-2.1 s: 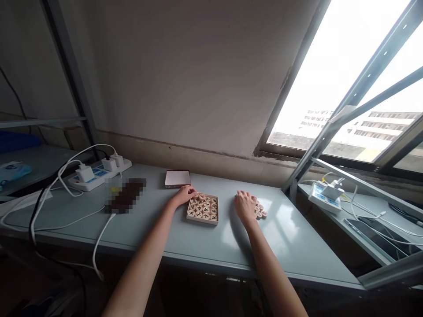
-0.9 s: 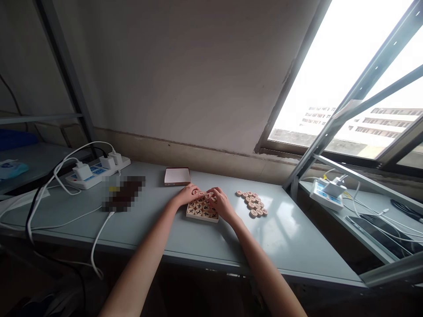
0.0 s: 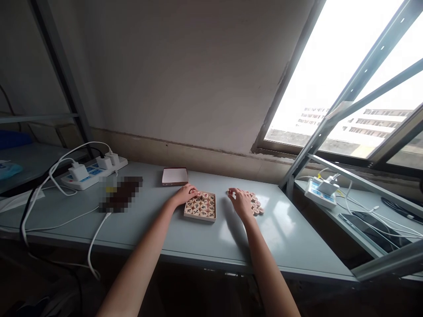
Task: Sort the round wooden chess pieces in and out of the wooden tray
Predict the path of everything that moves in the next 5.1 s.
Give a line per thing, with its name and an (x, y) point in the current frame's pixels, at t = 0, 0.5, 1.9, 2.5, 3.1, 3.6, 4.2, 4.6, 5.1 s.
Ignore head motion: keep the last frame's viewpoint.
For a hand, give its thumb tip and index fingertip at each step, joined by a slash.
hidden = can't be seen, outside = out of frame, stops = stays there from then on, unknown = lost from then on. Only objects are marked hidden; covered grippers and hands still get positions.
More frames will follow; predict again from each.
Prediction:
round wooden chess piece: (229, 193) (212, 196) stops
round wooden chess piece: hidden hidden (243, 202) (225, 206) (199, 197) stops
round wooden chess piece: hidden hidden hidden hidden (243, 199) (243, 199) (214, 199) (205, 199) (205, 200)
right hand: (229, 194)/(227, 192) (212, 196)/(212, 194) (210, 195)/(208, 192) (227, 204)/(227, 204) (198, 199)/(198, 194) (216, 195)/(215, 190) (214, 200)/(212, 198) (205, 201)/(202, 199) (234, 194)/(233, 188)

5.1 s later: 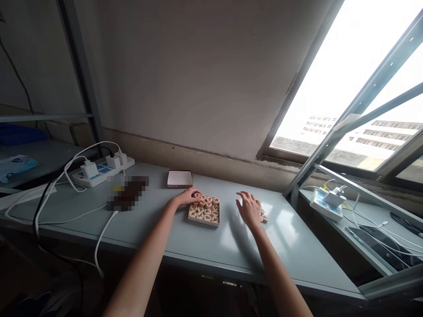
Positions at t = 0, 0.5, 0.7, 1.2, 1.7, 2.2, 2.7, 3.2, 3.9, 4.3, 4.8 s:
round wooden chess piece: (247, 201) (243, 201) (243, 201) (217, 202) (215, 206) (215, 205) (215, 205) (215, 205) (215, 205) (215, 205) hidden
round wooden chess piece: hidden hidden hidden (255, 202) (255, 202) (249, 204) (229, 204) (198, 205) (195, 207) (195, 207) hidden
round wooden chess piece: hidden hidden hidden hidden hidden hidden hidden (234, 216) (234, 214) (233, 213) (204, 207)
right hand: (238, 200)/(237, 194) (243, 204)/(241, 205) (245, 202)/(242, 202) (216, 205)/(216, 204) (220, 203)/(220, 203) (248, 204)/(249, 202) (229, 204)/(226, 202) (199, 209)/(198, 204) (226, 210)/(226, 205) (235, 215)/(232, 216) (203, 208)/(199, 205)

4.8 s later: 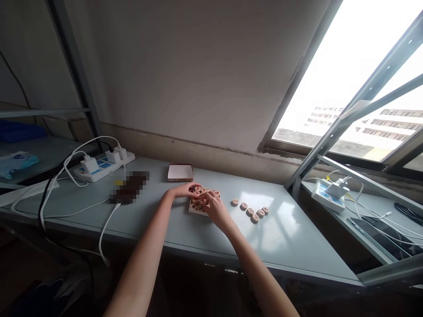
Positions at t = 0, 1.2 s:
right hand: (204, 201)/(200, 198) (213, 204)/(211, 199)

